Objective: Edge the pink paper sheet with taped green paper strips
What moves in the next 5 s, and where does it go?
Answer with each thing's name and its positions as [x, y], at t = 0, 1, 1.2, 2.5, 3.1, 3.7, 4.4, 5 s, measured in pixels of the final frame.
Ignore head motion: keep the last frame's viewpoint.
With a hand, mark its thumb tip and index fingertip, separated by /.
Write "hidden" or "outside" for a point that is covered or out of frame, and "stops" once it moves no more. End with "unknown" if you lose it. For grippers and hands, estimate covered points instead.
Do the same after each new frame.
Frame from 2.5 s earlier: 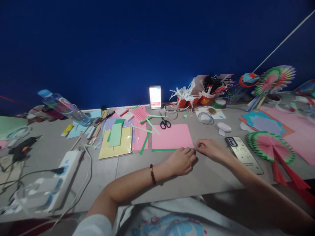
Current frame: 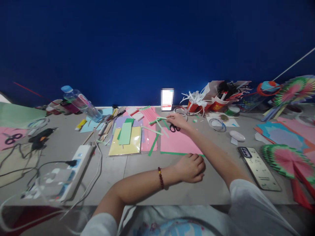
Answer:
short green paper strip: hidden [203, 157] [203, 157] [198, 146] [185, 130] [187, 130] [185, 126] [181, 124]
left hand: [204, 176]/[202, 165] [203, 175]/[202, 166] [202, 171]/[204, 165] [202, 149]/[200, 154] [187, 133]/[184, 137] [185, 135]/[184, 138] [182, 135]/[183, 139] [181, 132]/[181, 136]
right hand: [168, 120]/[166, 119] [207, 158]/[204, 158] [207, 157]/[205, 158] [200, 141]/[198, 141] [188, 127]/[188, 130] [192, 123]/[193, 127] [185, 129]/[182, 115] [184, 127]/[184, 119]

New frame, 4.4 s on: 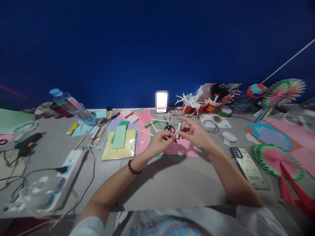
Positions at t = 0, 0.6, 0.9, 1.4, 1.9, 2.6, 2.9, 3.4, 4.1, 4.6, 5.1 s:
short green paper strip: [179, 129] [174, 127] [170, 125] [169, 126] [173, 131] [179, 137] [182, 139] [181, 139] [177, 135] [178, 139] [184, 142]
white tape backing strip: hidden hidden hidden hidden hidden [181, 132] [186, 124] [197, 101] [188, 102] hidden hidden
left hand: [175, 138]/[177, 142] [175, 135]/[175, 139] [173, 132]/[172, 135] [171, 133]/[174, 136] [172, 134]/[175, 137] [176, 140]/[179, 144] [182, 145]/[181, 149] [182, 144]/[181, 148] [179, 138]/[178, 142] [180, 140]/[181, 144] [180, 141]/[180, 142]
right hand: [178, 133]/[175, 118] [177, 131]/[177, 122] [177, 133]/[172, 133] [176, 132]/[172, 133] [176, 133]/[171, 134] [182, 128]/[180, 129] [187, 122]/[185, 123] [199, 100]/[196, 100] [192, 105]/[188, 103] [184, 142]/[180, 141] [190, 140]/[189, 138]

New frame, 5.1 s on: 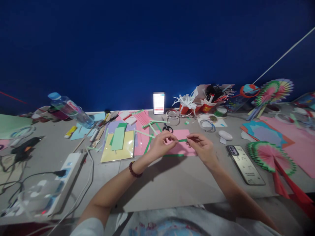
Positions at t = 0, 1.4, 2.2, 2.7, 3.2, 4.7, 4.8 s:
short green paper strip: [182, 141] [183, 161] [186, 163] [186, 164] [186, 164] [184, 155] [185, 158]
left hand: [178, 141]/[178, 142] [184, 161]/[182, 163] [186, 162]/[184, 167] [185, 163]/[184, 166] [186, 164]/[185, 166] [180, 152]/[183, 149] [181, 153]/[180, 144]
right hand: [187, 139]/[187, 137] [196, 168]/[190, 162] [190, 163]/[190, 165] [190, 164]/[190, 165] [190, 165]/[190, 166] [187, 157]/[188, 159] [188, 157]/[189, 159]

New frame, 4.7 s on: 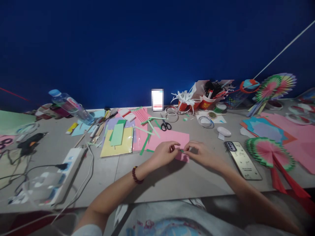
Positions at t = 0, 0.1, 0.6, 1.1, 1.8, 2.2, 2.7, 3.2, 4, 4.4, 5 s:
pink paper sheet with green edge: [170, 141] [170, 141] [181, 160] [180, 161] [172, 149] [176, 149] [170, 148] stops
short green paper strip: [181, 150] [182, 153] [188, 132] [178, 137] [180, 137] [176, 139] [167, 144] [170, 150] [163, 155] [162, 152] [162, 144]
left hand: [177, 148]/[180, 145] [178, 149]/[178, 140] [191, 218]/[195, 187] [165, 166]/[170, 168] [167, 163]/[170, 157] [172, 164]/[174, 160] [165, 146]/[163, 153] [163, 153]/[161, 158] [162, 155]/[161, 156] [162, 153]/[163, 152] [167, 165]/[170, 157]
right hand: [184, 152]/[185, 154] [185, 152]/[186, 155] [189, 145]/[188, 133] [182, 150]/[178, 135] [183, 149]/[180, 139] [184, 149]/[175, 142] [170, 161]/[166, 148] [178, 149]/[175, 141] [165, 155]/[165, 157] [167, 152]/[166, 154] [161, 142]/[165, 145]

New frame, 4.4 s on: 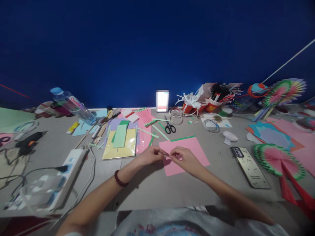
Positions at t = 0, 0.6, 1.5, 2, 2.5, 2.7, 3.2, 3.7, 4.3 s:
short green paper strip: [167, 155] [166, 147] stops
left hand: [166, 157]/[168, 155] [171, 169]/[175, 161] [170, 169]/[173, 161] stops
right hand: [171, 156]/[170, 159] [165, 145]/[169, 148] stops

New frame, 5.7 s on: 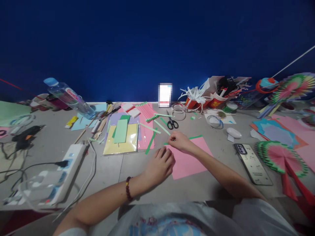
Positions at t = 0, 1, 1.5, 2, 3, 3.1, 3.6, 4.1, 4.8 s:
right hand: [167, 141]/[170, 144] [168, 141]/[169, 144] [170, 142]/[170, 145] [174, 142]/[172, 139] stops

